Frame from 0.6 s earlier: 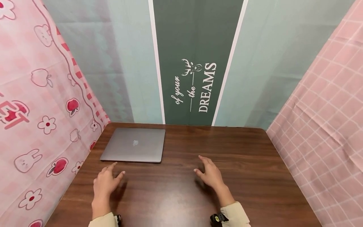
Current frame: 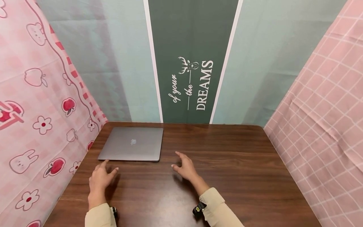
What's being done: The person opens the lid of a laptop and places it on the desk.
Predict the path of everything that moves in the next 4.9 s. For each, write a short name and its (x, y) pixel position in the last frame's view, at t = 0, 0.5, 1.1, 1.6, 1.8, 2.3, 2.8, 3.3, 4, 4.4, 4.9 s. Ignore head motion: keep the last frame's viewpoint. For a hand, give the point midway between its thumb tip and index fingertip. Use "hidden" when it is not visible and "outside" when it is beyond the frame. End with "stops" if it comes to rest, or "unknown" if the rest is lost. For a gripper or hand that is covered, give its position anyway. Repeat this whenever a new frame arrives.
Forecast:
gray Apple laptop: (133, 144) (133, 144) (132, 144) (133, 143) (133, 143) (134, 144) (134, 144) (134, 144) (135, 146) (142, 147) (151, 149)
left hand: (114, 166) (110, 163) (107, 158) (106, 156) (105, 156) (106, 159) (107, 157) (105, 159) (106, 161) (114, 165) (123, 166)
right hand: (177, 160) (166, 159) (160, 156) (161, 155) (162, 153) (162, 153) (162, 153) (164, 154) (166, 153) (175, 155) (186, 160)

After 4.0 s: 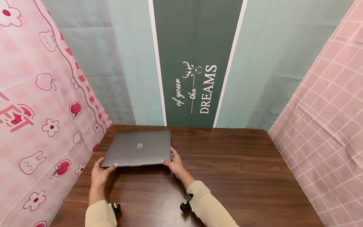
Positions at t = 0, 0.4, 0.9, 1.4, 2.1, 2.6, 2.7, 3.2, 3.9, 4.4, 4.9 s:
gray Apple laptop: (139, 148) (146, 150) (155, 152) (165, 155) (177, 159) (184, 161) (186, 161) (188, 161) (188, 163) stops
left hand: (110, 163) (118, 167) (127, 169) (137, 172) (150, 174) (159, 176) (160, 177) (163, 175) (163, 176) (163, 178) (162, 179)
right hand: (170, 155) (178, 158) (189, 163) (200, 169) (213, 174) (221, 176) (222, 176) (224, 175) (223, 176) (224, 179) (224, 181)

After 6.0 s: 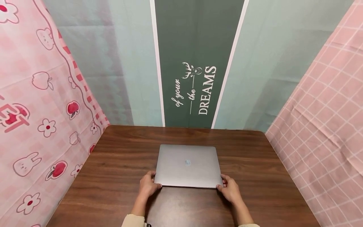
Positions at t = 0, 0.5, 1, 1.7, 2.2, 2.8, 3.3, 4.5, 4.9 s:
left hand: (160, 181) (157, 174) (146, 165) (155, 176) (160, 182) stops
right hand: (225, 183) (228, 172) (237, 165) (226, 170) (217, 169) (203, 175) (195, 180) (188, 183) (188, 182)

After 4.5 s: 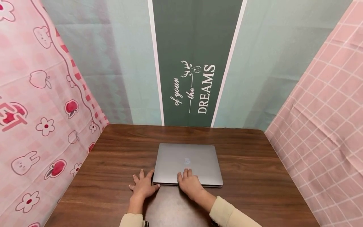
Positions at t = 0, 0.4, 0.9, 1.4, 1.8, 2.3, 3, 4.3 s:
gray Apple laptop: (187, 164) (187, 163) (188, 163) (188, 163) (188, 163) (188, 162) (188, 161) (188, 154)
right hand: (186, 182) (187, 182) (186, 176) (186, 173) (187, 168) (187, 156) (191, 142) (195, 123)

